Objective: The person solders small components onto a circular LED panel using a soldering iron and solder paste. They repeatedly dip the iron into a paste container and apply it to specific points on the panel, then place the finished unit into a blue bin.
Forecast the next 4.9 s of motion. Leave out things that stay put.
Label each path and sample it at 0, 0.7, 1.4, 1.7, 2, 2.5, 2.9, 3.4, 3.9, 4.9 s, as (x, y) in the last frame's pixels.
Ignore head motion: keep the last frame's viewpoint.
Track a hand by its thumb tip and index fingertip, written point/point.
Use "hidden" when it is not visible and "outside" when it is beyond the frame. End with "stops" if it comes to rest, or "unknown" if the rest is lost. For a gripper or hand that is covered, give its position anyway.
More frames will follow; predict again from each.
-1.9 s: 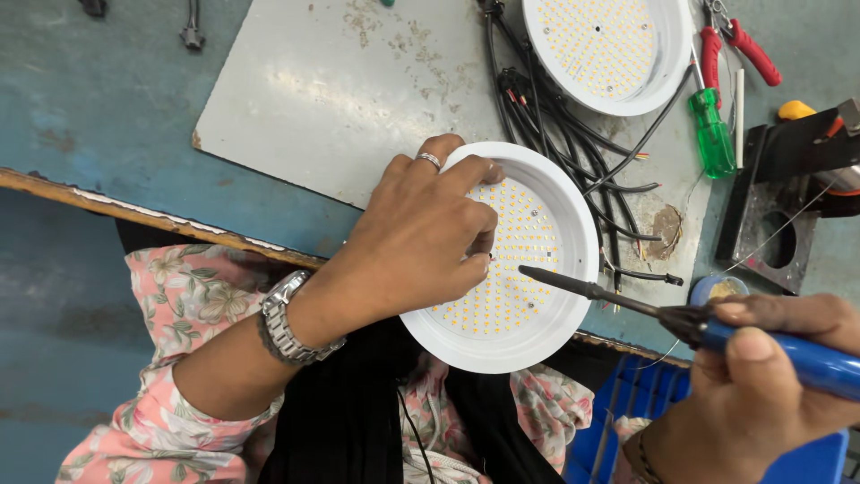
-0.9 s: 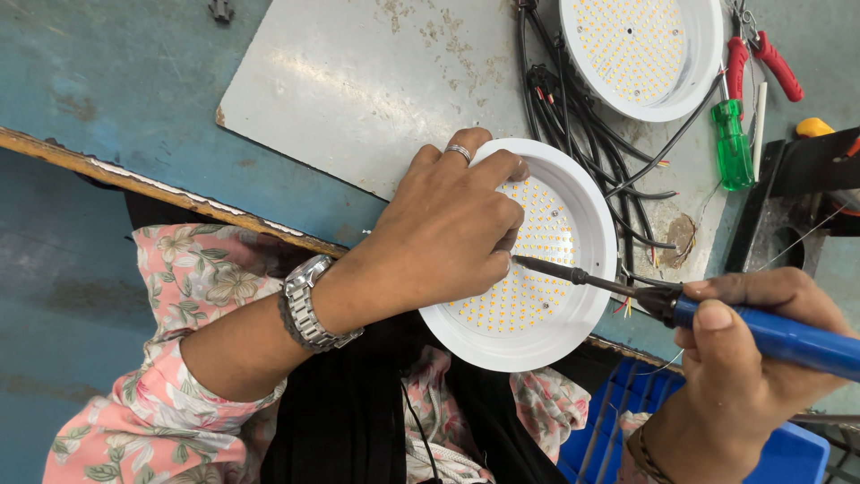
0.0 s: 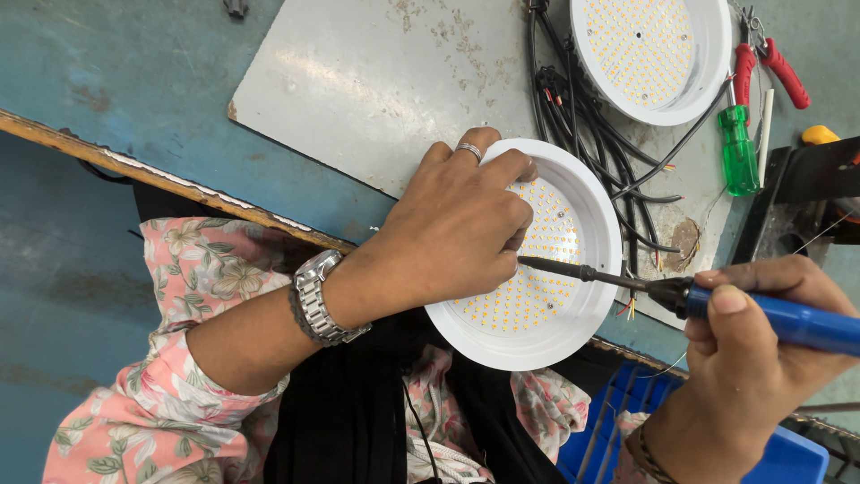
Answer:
round white LED panel: (516, 255) (522, 252) (601, 328) (606, 360) (606, 334) (597, 323) (596, 324) (608, 296) (606, 290) (604, 309)
blue-handled soldering iron: (701, 301) (778, 304) (739, 359) (765, 334) (756, 297) (730, 321) (736, 322) (749, 281) (734, 273) (740, 294)
left hand: (497, 241)/(498, 233) (507, 239)/(508, 234) (594, 325)/(615, 290) (581, 344)/(593, 339) (592, 343)/(598, 334) (598, 316)/(607, 292) (552, 321)/(577, 312) (592, 315)/(597, 312) (600, 313)/(600, 301) (582, 316)/(581, 310)
right hand: (732, 284)/(718, 296) (829, 333)/(799, 318) (640, 387)/(737, 383) (669, 371)/(773, 360) (670, 341)/(761, 321) (647, 354)/(731, 335) (643, 348)/(734, 339) (655, 316)/(750, 301) (651, 308)/(734, 293) (658, 325)/(739, 309)

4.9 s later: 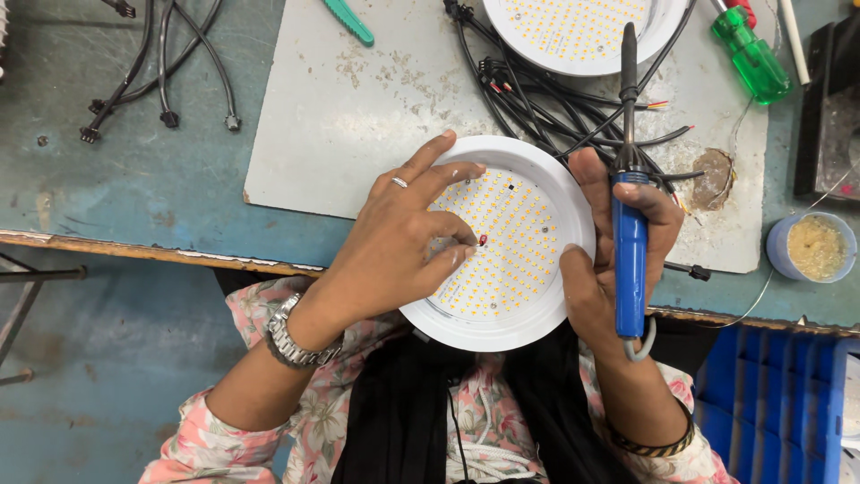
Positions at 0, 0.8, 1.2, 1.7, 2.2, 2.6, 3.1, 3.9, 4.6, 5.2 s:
round white LED panel: (489, 243) (470, 241) (471, 248) (462, 267) (467, 268) (500, 268) (472, 257) (448, 235) (450, 234) (464, 243)
blue-handled soldering iron: (630, 186) outside outside outside outside outside (671, 247) (566, 215) (551, 234) (568, 245)
small blue solder paste cup: (812, 246) (812, 246) (814, 267) (774, 290) (755, 275) (775, 280) (555, 267) (487, 237) (479, 244) (496, 254)
left hand: (465, 255)/(465, 251) (470, 262)/(470, 246) (469, 258)/(467, 246) (458, 275)/(454, 265) (466, 276)/(463, 261) (486, 276)/(480, 266) (455, 259)/(449, 249) (430, 244)/(431, 231) (434, 243)/(434, 231) (448, 252)/(448, 239)
right hand: (572, 247)/(620, 201) (754, 275)/outside (758, 282)/outside (714, 304)/outside (717, 307)/(858, 283) (734, 299)/outside (533, 310)/(622, 278) (481, 269)/(521, 231) (474, 275)/(502, 246) (489, 284)/(526, 254)

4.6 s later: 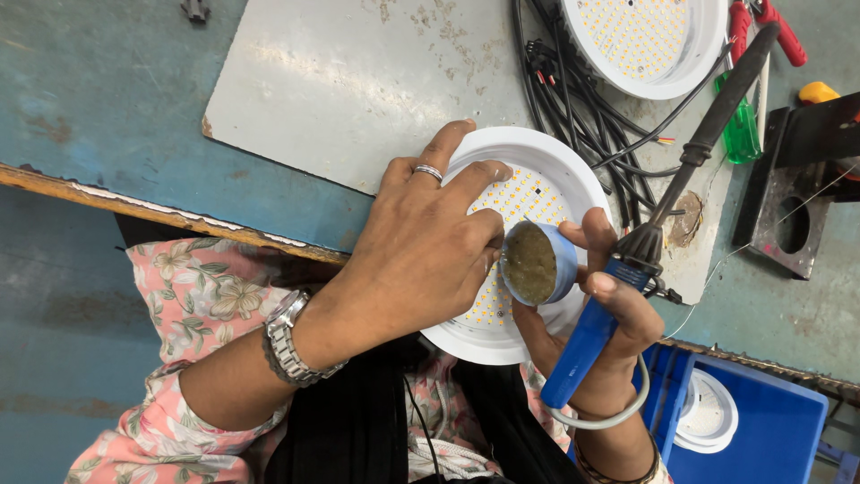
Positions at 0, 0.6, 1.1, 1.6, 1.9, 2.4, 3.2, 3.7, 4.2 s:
round white LED panel: (505, 245) (516, 256) (527, 261) (527, 262) (535, 266) (543, 269) (507, 269) (506, 258) (502, 258)
blue-handled soldering iron: (630, 272) (639, 284) (648, 293) (664, 299) (839, 353) (817, 352) (830, 376) (838, 344) outside
small blue solder paste cup: (536, 262) (554, 277) (566, 287) (576, 297) (729, 319) (771, 304) (783, 294) stops
left hand: (484, 251)/(485, 237) (495, 262)/(498, 249) (501, 267)/(504, 254) (503, 267)/(505, 250) (513, 272)/(511, 261) (523, 273)/(517, 268) (503, 275)/(498, 263) (501, 263)/(495, 254) (491, 261)/(485, 247)
right hand: (509, 288)/(597, 280) (522, 300)/(615, 292) (531, 310)/(630, 304) (536, 320)/(644, 311) (659, 330)/(822, 378) (725, 319)/(838, 350) (853, 370)/(833, 365) (859, 331)/(845, 330) outside

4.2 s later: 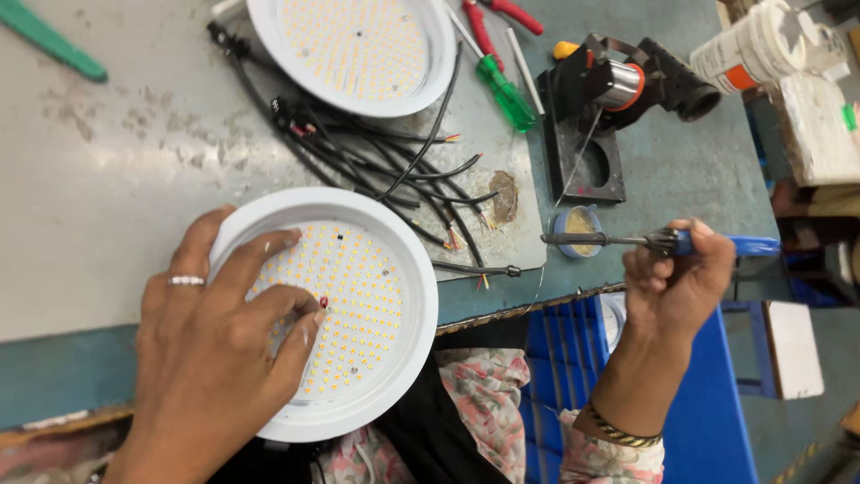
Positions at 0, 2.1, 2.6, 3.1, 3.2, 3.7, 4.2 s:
round white LED panel: (320, 313) (362, 301) (342, 311) (329, 312) (326, 312) (322, 312) (313, 309)
blue-handled soldering iron: (679, 243) (572, 268) (553, 309) (503, 303) (499, 303) (494, 280) (464, 256)
left hand: (308, 322)/(297, 311) (342, 317)/(334, 303) (322, 327)/(316, 320) (308, 328)/(304, 317) (306, 328)/(302, 316) (303, 328)/(299, 317) (298, 329)/(289, 317)
right hand: (697, 230)/(674, 231) (587, 248)/(574, 245) (572, 293)/(574, 292) (500, 291)/(506, 287) (496, 290)/(503, 286) (487, 264)/(497, 254) (455, 236)/(464, 228)

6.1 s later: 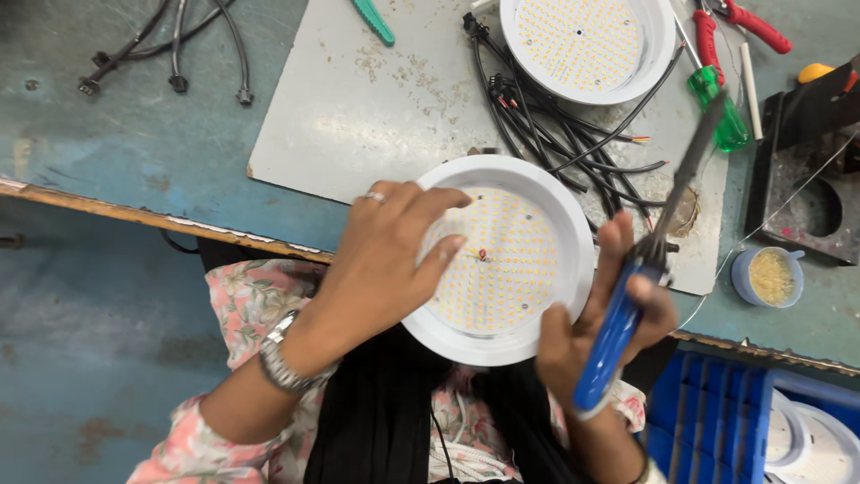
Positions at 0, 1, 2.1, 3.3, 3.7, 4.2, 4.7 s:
round white LED panel: (492, 259) (497, 214) (520, 232) (506, 238) (455, 230) (476, 228) (473, 201)
blue-handled soldering iron: (641, 272) (634, 221) (635, 225) (785, 315) (856, 291) (795, 266) (600, 192)
small blue solder paste cup: (769, 277) (769, 277) (769, 277) (769, 277) (769, 277) (661, 259) (517, 213)
left hand: (463, 244)/(468, 200) (434, 229)/(426, 205) (506, 243)/(508, 236) (483, 249)/(480, 243) (448, 231)/(446, 221) (468, 238)/(464, 230) (460, 209)/(452, 206)
right hand: (556, 302)/(622, 286) (543, 266)/(625, 226) (571, 271)/(626, 228) (646, 294)/(783, 307) (711, 283)/(838, 278) (624, 292)/(778, 274) (508, 255)/(557, 197)

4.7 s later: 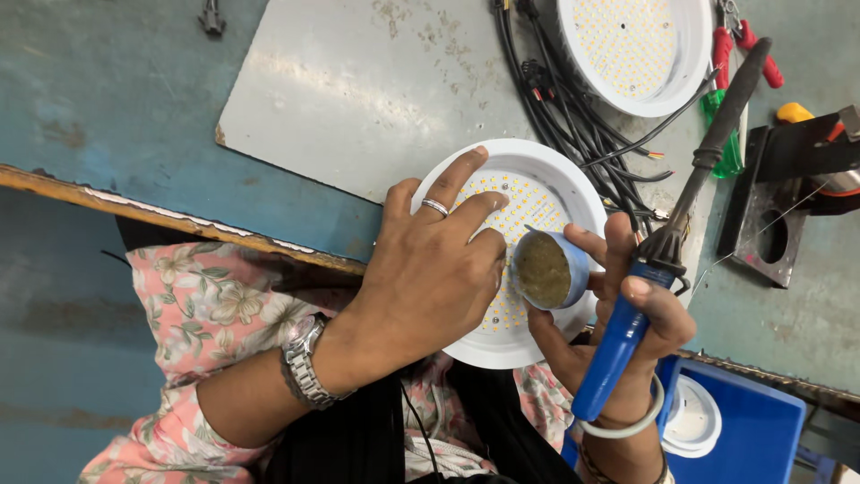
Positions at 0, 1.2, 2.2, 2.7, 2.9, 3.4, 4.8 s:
round white LED panel: (508, 254) (520, 264) (531, 271) (524, 272) stops
blue-handled soldering iron: (649, 276) (701, 295) (774, 423) (709, 361) (692, 344) (688, 330) (705, 324)
small blue solder paste cup: (548, 269) (590, 282) (748, 318) (748, 318) hidden hidden hidden
left hand: (494, 262)/(482, 254) (510, 277)/(499, 262) (516, 273)/(507, 271) (512, 275)/(502, 265) stops
right hand: (528, 305)/(618, 283) (561, 319)/(670, 306) (772, 359)/(774, 332) (717, 356)/(723, 342) (688, 343)/(690, 322) (680, 328)/(681, 300) (708, 315)/(699, 298)

